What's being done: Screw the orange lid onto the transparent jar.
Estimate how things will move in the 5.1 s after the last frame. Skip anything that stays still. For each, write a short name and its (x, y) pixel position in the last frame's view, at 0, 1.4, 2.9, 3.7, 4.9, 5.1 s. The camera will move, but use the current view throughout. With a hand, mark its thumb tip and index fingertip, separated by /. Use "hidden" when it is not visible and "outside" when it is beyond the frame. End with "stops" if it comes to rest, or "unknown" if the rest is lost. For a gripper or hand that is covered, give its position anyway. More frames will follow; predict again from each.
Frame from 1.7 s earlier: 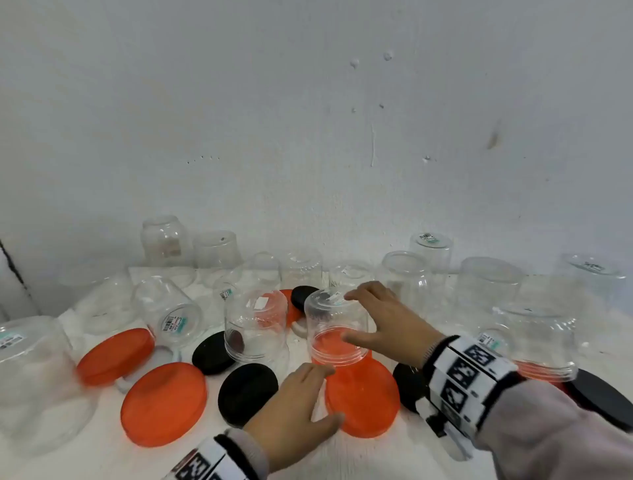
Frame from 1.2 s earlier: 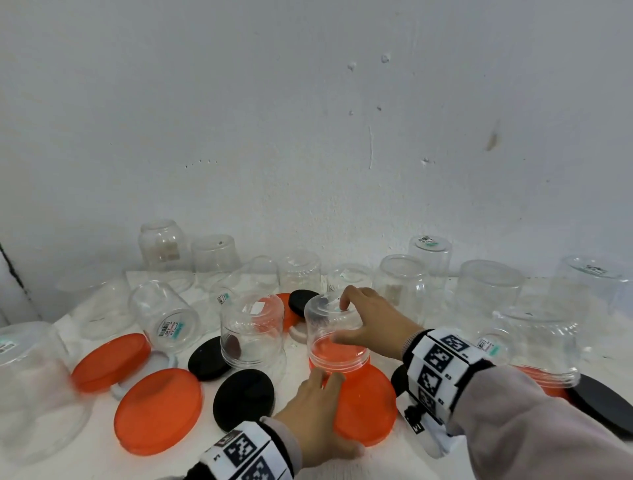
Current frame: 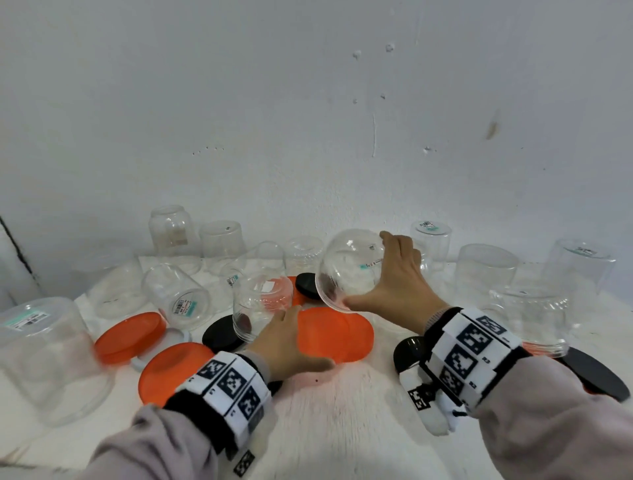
short transparent jar: (350, 270) (341, 363) (333, 377) stops
orange lid: (334, 336) (301, 297) (336, 339) (331, 343) stops
left hand: (335, 364)/(304, 302) (310, 308)/(287, 274) (344, 379)/(312, 293) (329, 390)/(316, 324) (332, 394)/(318, 325) (332, 394)/(319, 325)
right hand: (340, 300)/(376, 231) (339, 378)/(361, 323) (350, 390)/(355, 321) (312, 370)/(306, 307) (308, 373)/(309, 310) (309, 373)/(302, 309)

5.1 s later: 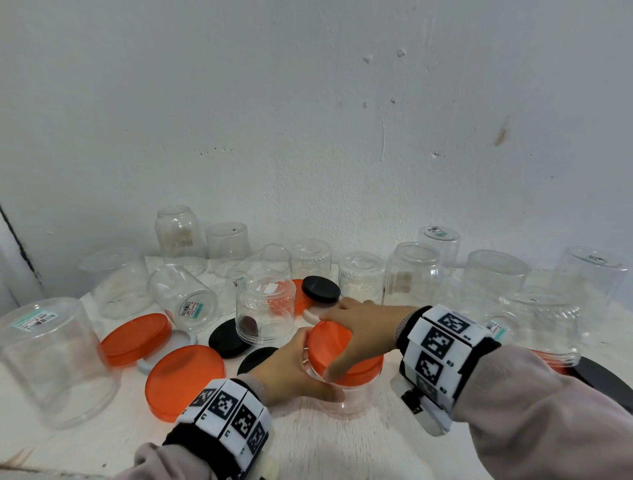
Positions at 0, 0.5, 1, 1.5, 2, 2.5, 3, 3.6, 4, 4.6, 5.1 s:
right hand: (320, 379)/(311, 314) (320, 378)/(315, 315) (318, 378)/(312, 316) (320, 374)/(314, 316) (316, 375)/(317, 317) (316, 379)/(330, 326) (319, 380)/(317, 318) (314, 376)/(322, 316) (324, 381)/(315, 315) (325, 386)/(317, 314) (318, 375)/(324, 311)

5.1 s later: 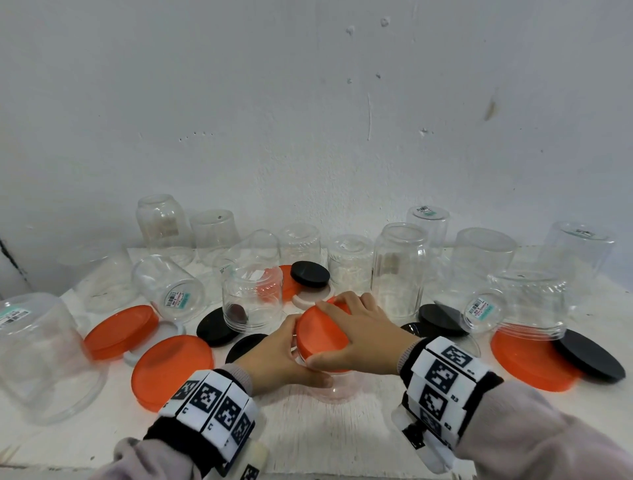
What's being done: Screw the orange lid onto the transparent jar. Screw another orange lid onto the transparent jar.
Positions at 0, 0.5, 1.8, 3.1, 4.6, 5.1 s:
short transparent jar: (329, 369) (331, 366) (301, 207) (352, 253) stops
orange lid: (329, 335) (332, 330) (301, 179) (356, 231) stops
short transparent jar: (350, 263) (350, 263) (343, 261) (353, 270) (404, 313) (357, 343)
orange lid: hidden hidden (347, 325) (347, 325) (316, 302) (319, 277)
left hand: (334, 386)/(318, 316) (335, 389)/(317, 311) (305, 200)/(290, 162) (356, 247)/(350, 207) (346, 308)/(324, 287) (356, 267)/(310, 246)
right hand: (304, 360)/(311, 296) (304, 360)/(315, 297) (330, 255)/(357, 234) (351, 311)/(356, 229) (422, 335)/(401, 284) (359, 370)/(365, 303)

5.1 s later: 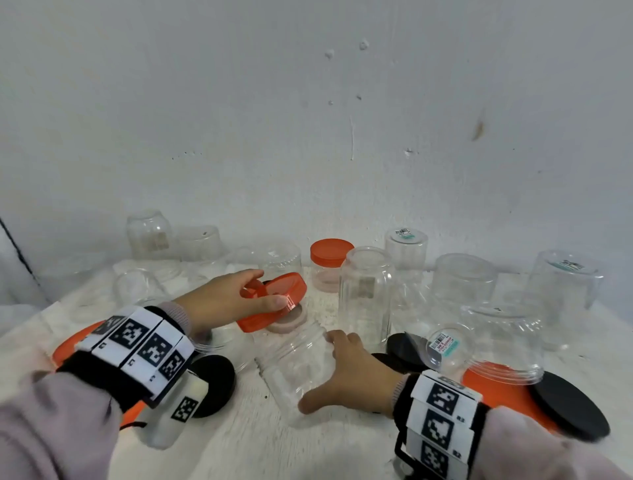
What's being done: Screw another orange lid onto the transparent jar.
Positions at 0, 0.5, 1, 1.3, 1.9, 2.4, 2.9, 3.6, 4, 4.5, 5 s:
orange lid: (272, 302) (292, 337) (297, 343) (292, 346) (294, 351) (295, 351) (295, 351) (298, 352) stops
left hand: (294, 296)/(269, 268) (306, 357)/(288, 294) (304, 378)/(277, 294) (288, 395)/(275, 313) (285, 395)/(282, 332) (287, 393)/(282, 325) (288, 396)/(279, 324) (290, 398)/(283, 328) (290, 395)/(285, 332) stops
right hand: (294, 405)/(322, 330) (299, 407)/(318, 344) (307, 388)/(315, 315) (276, 373)/(276, 301) (275, 380)/(260, 317) (274, 380)/(254, 321) (281, 382)/(249, 329) (274, 381)/(260, 324) (258, 374)/(273, 320) (257, 370)/(280, 316) (265, 368)/(285, 313)

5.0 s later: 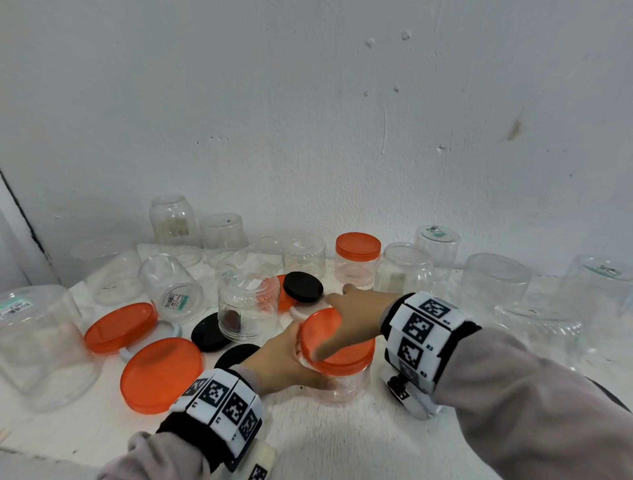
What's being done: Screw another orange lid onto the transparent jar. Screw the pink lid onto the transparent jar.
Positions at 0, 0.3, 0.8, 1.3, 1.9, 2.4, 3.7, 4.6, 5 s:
short transparent jar: (336, 374) (337, 375) (338, 376) (339, 374) (337, 373) (340, 373) (366, 340) (397, 297) (399, 301)
orange lid: (337, 341) (338, 343) (339, 343) (338, 343) (339, 343) (338, 343) (362, 310) (395, 275) (395, 277)
tall transparent jar: (405, 272) (405, 272) (405, 272) (405, 272) (405, 272) (405, 272) (418, 274) (467, 237) (437, 249)
left hand: (338, 392)/(324, 325) (338, 392)/(321, 323) (339, 390)/(323, 323) (338, 389)/(323, 323) (340, 390)/(322, 322) (339, 390)/(325, 321) (363, 345)/(333, 275) (394, 308)/(358, 257) (339, 322)/(328, 295)
right hand: (310, 359)/(321, 305) (314, 365)/(305, 311) (307, 367)/(318, 316) (304, 360)/(316, 313) (316, 372)/(306, 307) (311, 365)/(316, 312) (391, 278)/(414, 229) (444, 270)/(488, 215) (426, 265)/(463, 230)

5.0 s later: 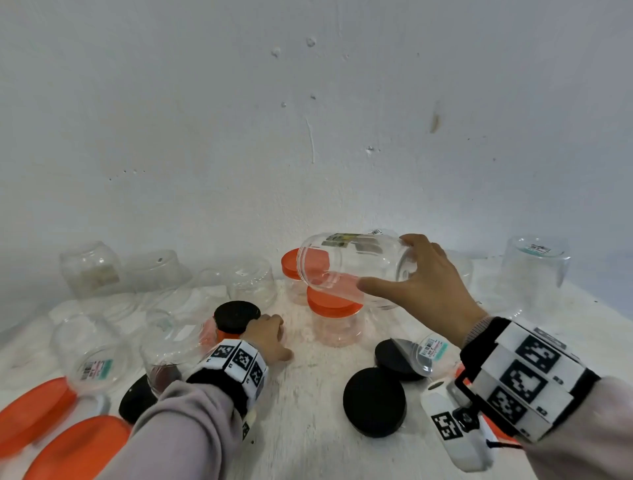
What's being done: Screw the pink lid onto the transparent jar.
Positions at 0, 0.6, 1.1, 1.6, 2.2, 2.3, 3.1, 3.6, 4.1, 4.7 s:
tall transparent jar: (356, 269) (335, 297) (334, 315) (305, 321) (281, 339) (284, 342) (289, 361) stops
pale pink lid: hidden (272, 333) (271, 343) (243, 305) (237, 281) (246, 282) (289, 300) (288, 301) (283, 305) (282, 302)
small black lid: (237, 317) (224, 317) (212, 332) stops
left hand: (293, 350)/(279, 322) (286, 353)/(271, 329) (287, 351)/(260, 320) (248, 277)/(243, 306) (258, 281)/(220, 256) (264, 289)/(229, 258) (310, 318)/(277, 258) (308, 318)/(271, 262) (297, 356)/(253, 277) (301, 369)/(271, 301)
right hand: (357, 282)/(393, 235) (345, 297)/(364, 286) (339, 324)/(340, 324) (291, 361)/(305, 342) (281, 402)/(305, 331) (276, 395)/(305, 317) (271, 373)/(298, 303) (272, 372)/(299, 303) (293, 377)/(301, 292) (263, 336)/(246, 275)

